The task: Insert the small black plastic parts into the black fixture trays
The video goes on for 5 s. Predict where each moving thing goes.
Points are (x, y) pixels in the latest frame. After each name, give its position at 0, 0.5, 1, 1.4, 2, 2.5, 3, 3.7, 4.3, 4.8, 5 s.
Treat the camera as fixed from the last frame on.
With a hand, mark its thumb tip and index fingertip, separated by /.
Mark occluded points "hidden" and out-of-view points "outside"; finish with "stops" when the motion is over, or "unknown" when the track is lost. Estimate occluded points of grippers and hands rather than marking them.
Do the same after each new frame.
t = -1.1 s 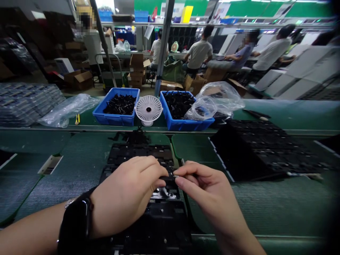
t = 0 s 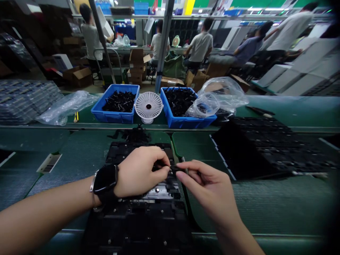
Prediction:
small black plastic part: (173, 170) (165, 173) (158, 169) hidden hidden hidden hidden hidden hidden hidden hidden
small black plastic part: hidden hidden hidden hidden (108, 136) (134, 144) (168, 183) (166, 183) (172, 186) (160, 195) (159, 195)
left hand: (170, 169)/(172, 170) (164, 172)/(164, 174) (140, 170)/(151, 167) (114, 132)/(108, 139) (108, 134)/(106, 136) (138, 144)/(141, 144) (164, 185)/(169, 185) (164, 180)/(171, 183) (166, 193)/(163, 196) (148, 206)/(151, 203) (145, 201)/(148, 202)
right hand: (179, 172)/(178, 167) (174, 178)/(168, 177) (172, 171)/(170, 173) (194, 156)/(197, 150) (193, 157)/(196, 157) (194, 162)/(192, 161) (172, 183)/(169, 178) (168, 185)/(168, 183) (179, 189)/(175, 185) (173, 199)/(164, 202) (171, 197)/(164, 202)

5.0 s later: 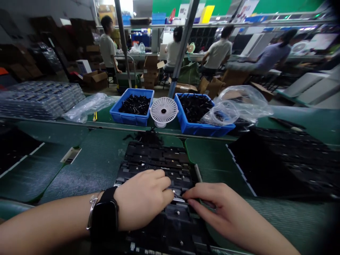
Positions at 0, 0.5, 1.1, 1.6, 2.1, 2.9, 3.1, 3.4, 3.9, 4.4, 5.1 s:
small black plastic part: (178, 196) (185, 194) (180, 193) (179, 194) hidden hidden hidden hidden hidden hidden hidden
small black plastic part: hidden hidden hidden hidden hidden hidden hidden (121, 136) (164, 164) (196, 228) (199, 218)
left hand: (165, 199)/(167, 201) (177, 203)/(174, 202) (174, 205)/(173, 202) (168, 197)/(165, 199) (151, 151)/(158, 152) (122, 139)/(128, 138) (122, 139)/(129, 136) (121, 137)/(121, 137) (161, 166)/(167, 163) (186, 227)/(203, 230) (194, 227)/(193, 227)
right hand: (191, 200)/(183, 203) (191, 199)/(184, 205) (189, 199)/(182, 202) (189, 199)/(182, 202) (192, 190)/(189, 189) (215, 175)/(213, 172) (210, 177)/(208, 174) (207, 181)/(204, 173) (207, 195)/(203, 189) (204, 237)/(199, 226) (209, 222)/(204, 213)

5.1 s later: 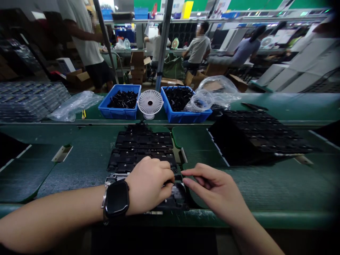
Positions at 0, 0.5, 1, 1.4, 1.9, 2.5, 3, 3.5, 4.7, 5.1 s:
small black plastic part: (177, 178) (168, 184) (162, 180) hidden hidden hidden hidden hidden hidden hidden
small black plastic part: hidden hidden hidden hidden (124, 125) (149, 129) (172, 169) (175, 175) (172, 204) (165, 203)
left hand: (173, 184)/(174, 185) (159, 182)/(165, 185) (153, 175)/(155, 176) (126, 126)/(130, 123) (124, 126)/(127, 123) (147, 130)/(155, 128) (166, 171)/(174, 171) (175, 178)/(175, 182) (169, 204)/(171, 205) (156, 199)/(159, 194)
right hand: (184, 178)/(181, 174) (179, 188)/(170, 188) (179, 185)/(172, 180) (197, 155)/(200, 149) (191, 155)/(192, 149) (185, 157)/(183, 152) (176, 171)/(174, 167) (181, 177)/(179, 172) (186, 211)/(175, 209) unknown

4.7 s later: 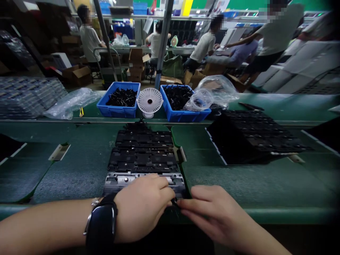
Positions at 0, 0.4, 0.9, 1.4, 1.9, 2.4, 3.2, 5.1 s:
small black plastic part: hidden hidden hidden hidden (121, 122) (135, 121) (147, 132) hidden
left hand: (171, 203)/(173, 204) (158, 199)/(161, 193) (126, 124)/(129, 122) (128, 129)/(129, 128) (119, 122)/(120, 121) (133, 121)/(139, 121) (141, 132)/(149, 131) (134, 132)/(136, 131)

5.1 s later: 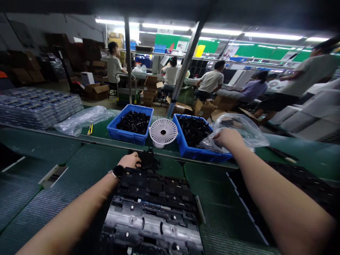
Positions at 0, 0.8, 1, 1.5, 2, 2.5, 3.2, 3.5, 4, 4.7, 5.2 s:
bunch of small black plastic parts: (138, 161) (121, 165) (136, 220) outside outside (141, 169) (128, 156) (126, 153) (117, 149) outside outside
small metal springs: hidden (205, 143) (195, 181) (196, 237) outside (205, 207) (222, 197) (221, 199) (216, 200) (183, 228) (183, 229)
left hand: (140, 165)/(142, 164) (139, 159)/(144, 153) (161, 198)/(175, 190) (165, 238)/(191, 225) (169, 242)/(191, 232) (152, 167)/(154, 165) (129, 160)/(131, 158) (129, 155)/(126, 154) (124, 148)/(122, 148) (164, 235)/(176, 224) (165, 231)/(177, 221)
right hand: (216, 131)/(218, 135) (209, 145)/(207, 138) (200, 188)/(196, 178) (202, 244)/(198, 234) outside (211, 213)/(212, 206) (229, 206)/(228, 192) (228, 206)/(225, 193) (223, 208)/(219, 196) (188, 234)/(193, 231) (187, 233)/(192, 237)

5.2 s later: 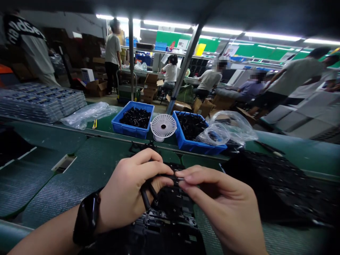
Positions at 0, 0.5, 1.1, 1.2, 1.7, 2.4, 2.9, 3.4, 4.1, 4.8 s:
bunch of small black plastic parts: (149, 193) (149, 186) (129, 137) (129, 142) (127, 141) (137, 190) (141, 190) (142, 190) (128, 135) (133, 143)
small metal springs: (180, 179) (176, 176) (200, 163) (201, 164) (198, 163) (175, 171) (175, 170) (173, 169) (195, 158) (201, 169)
left hand: (168, 179)/(176, 174) (168, 175)/(174, 173) (138, 140)/(136, 140) (136, 144)/(133, 144) (130, 141)/(130, 141) (156, 171)/(168, 165) (159, 172)/(168, 164) (158, 171)/(167, 164) (139, 133)/(139, 132) (136, 144)/(133, 144)
right hand: (182, 182)/(186, 180) (180, 187)/(181, 182) (202, 166)/(206, 158) (204, 167)/(207, 160) (200, 166)/(204, 159) (177, 173)/(183, 165) (178, 173)/(183, 169) (177, 172)/(181, 168) (195, 159)/(204, 154) (204, 165)/(210, 161)

